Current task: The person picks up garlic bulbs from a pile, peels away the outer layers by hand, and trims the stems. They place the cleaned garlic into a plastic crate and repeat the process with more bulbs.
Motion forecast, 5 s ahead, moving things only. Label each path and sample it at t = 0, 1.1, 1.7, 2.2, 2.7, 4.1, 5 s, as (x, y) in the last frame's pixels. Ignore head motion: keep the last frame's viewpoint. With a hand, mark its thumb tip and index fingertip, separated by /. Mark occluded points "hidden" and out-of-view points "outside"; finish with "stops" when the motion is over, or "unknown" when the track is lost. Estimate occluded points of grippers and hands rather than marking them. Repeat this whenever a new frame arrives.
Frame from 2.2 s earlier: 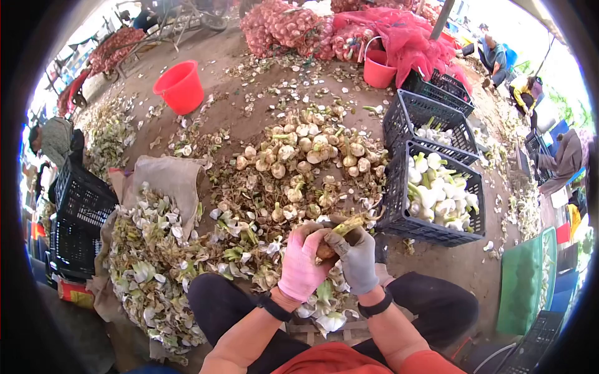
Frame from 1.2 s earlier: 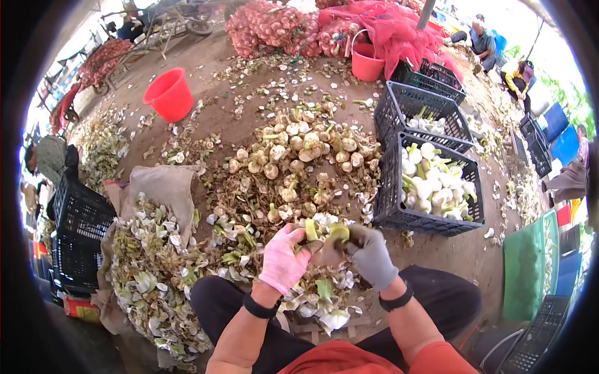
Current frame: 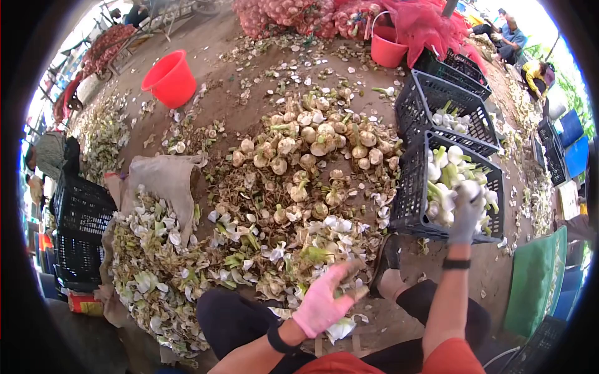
garlic bulb with green stem: hidden (322, 266) (314, 262) (339, 276) (333, 260) (380, 257) hidden
left hand: (365, 290)/(360, 261) (318, 278)/(314, 248) (298, 266)/(309, 241) (352, 291)/(342, 251) (324, 246)/(326, 233) (374, 265)/(370, 245) (318, 257)/(308, 232)
right hand: (459, 187)/(468, 183) (328, 251)/(329, 231) (353, 264)/(341, 248) (366, 252)/(362, 238) (374, 256)/(372, 246) (374, 273)/(382, 239) (318, 206)/(317, 204)

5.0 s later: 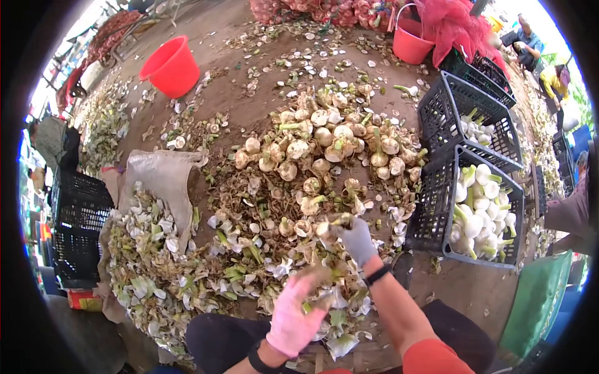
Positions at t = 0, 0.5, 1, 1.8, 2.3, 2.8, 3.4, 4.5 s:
garlic bulb with green stem: (325, 228) (347, 318) (338, 333) (342, 325) (334, 331) (334, 294) (410, 311) hidden
garlic bulb with green stem: (310, 206) (310, 206) (310, 206) (310, 206) (310, 206) (310, 206) (310, 206) (323, 224)
left hand: (331, 301)/(322, 272) (342, 326)/(345, 308) (312, 341)/(337, 311) (350, 332)/(342, 307) (309, 316)/(317, 292) (296, 284)/(311, 275) (395, 296)/(398, 283) (321, 315)/(320, 289)
right hand: (331, 226)/(330, 222) (365, 313)/(367, 286) (372, 321)/(367, 309) (365, 329)/(357, 315) (335, 338)/(328, 329) (367, 350)/(371, 325) (408, 337)/(431, 297) (323, 224)/(319, 214)

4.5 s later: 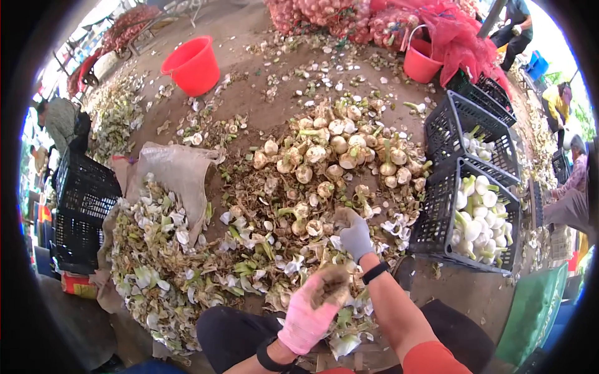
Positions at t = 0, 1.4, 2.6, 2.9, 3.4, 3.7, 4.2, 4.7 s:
garlic bulb with green stem: (339, 221) (339, 316) (363, 332) (368, 332) (358, 335) (357, 327) (367, 340) (367, 316)
left hand: (345, 293)/(344, 271) (346, 333)/(337, 300) (360, 359)/(362, 311) (365, 357)/(372, 314) (349, 338)/(368, 309) (350, 341)/(360, 309) (361, 353)/(368, 313) (368, 328)/(364, 302)
right hand: (338, 222)/(334, 213) (354, 317)/(353, 298) (384, 282)/(377, 272) (396, 322)/(395, 299) (380, 308)/(383, 303) (389, 323)/(388, 306) (393, 331)/(394, 324) (370, 336)/(386, 307)

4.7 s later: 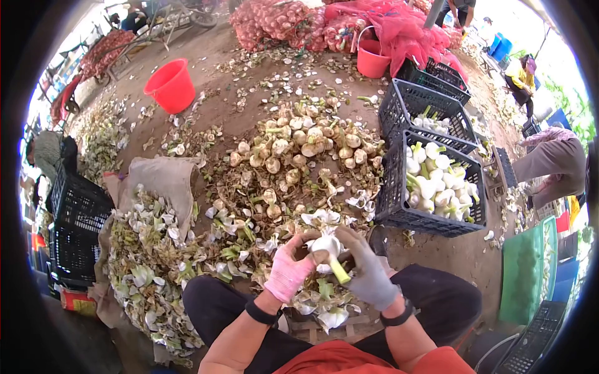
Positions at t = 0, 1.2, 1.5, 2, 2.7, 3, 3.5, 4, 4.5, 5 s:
garlic bulb with green stem: (273, 211) (289, 205) (295, 237) (311, 246) (316, 251) (318, 250) (316, 261) (322, 260) (330, 264) (331, 263)
left hand: (325, 253)/(321, 237) (296, 255)/(297, 234) (296, 252)/(289, 223) (323, 262)/(308, 235) (300, 248)/(318, 234) (293, 237)/(322, 241) (324, 282)/(317, 239) (321, 280)/(320, 241) (321, 281)/(318, 231) (330, 277)/(327, 229)
right hand: (332, 267)/(338, 236) (287, 203)/(288, 196) (295, 239)/(294, 228) (315, 238)/(315, 222) (339, 249)/(330, 230) (343, 246)/(336, 231) (344, 226)/(334, 216) (333, 250)/(328, 241) (348, 251)/(339, 240) (360, 252)/(350, 237)

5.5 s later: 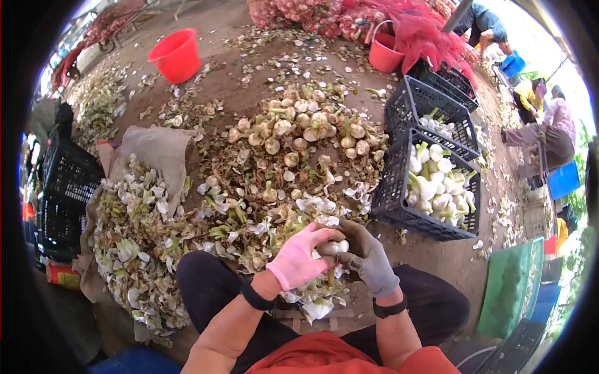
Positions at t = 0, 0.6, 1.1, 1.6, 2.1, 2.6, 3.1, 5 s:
garlic bulb with green stem: (332, 247) (395, 240) hidden hidden hidden hidden hidden hidden
garlic bulb with green stem: (270, 194) (270, 194) (270, 194) (275, 211) (298, 234) (307, 230) (323, 252) (444, 160)
left hand: (333, 260)/(336, 237) (339, 252)/(347, 243) (312, 262)/(321, 249) (274, 240)/(267, 203) (307, 252)/(292, 217) (299, 230)/(308, 218) (323, 261)/(317, 227) (322, 261)/(321, 243)
right hand: (336, 256)/(339, 223) (414, 239)/(402, 227) (284, 193)/(284, 185) (280, 207)/(277, 211) (319, 226)/(311, 222) (327, 235)/(321, 230) (343, 218)/(343, 210) (433, 171)/(429, 169)

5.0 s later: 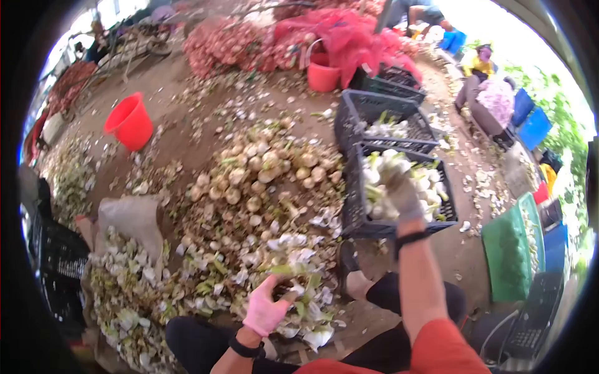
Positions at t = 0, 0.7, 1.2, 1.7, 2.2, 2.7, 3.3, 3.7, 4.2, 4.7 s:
small garlic bulb with stem: hidden (254, 243) (269, 270) (269, 268) (268, 266) (274, 278) (264, 279) (285, 285) (294, 300) (277, 292)
left hand: (294, 296)/(289, 280) (269, 279)/(263, 263) (266, 290)/(255, 267) (262, 294)/(250, 270) (248, 278)/(257, 262) (259, 293)/(265, 268) (276, 293)/(274, 276) (301, 300)/(305, 289) (314, 307)/(325, 305) (341, 279)/(349, 279)
right hand: (386, 180)/(382, 178) (262, 240)/(261, 235) (267, 261)/(260, 260) (269, 273)/(263, 266) (283, 279)/(273, 265) (302, 258)/(288, 248) (304, 290)/(299, 285) (327, 295)/(331, 288) (338, 288)/(336, 275) (388, 301)/(386, 288)

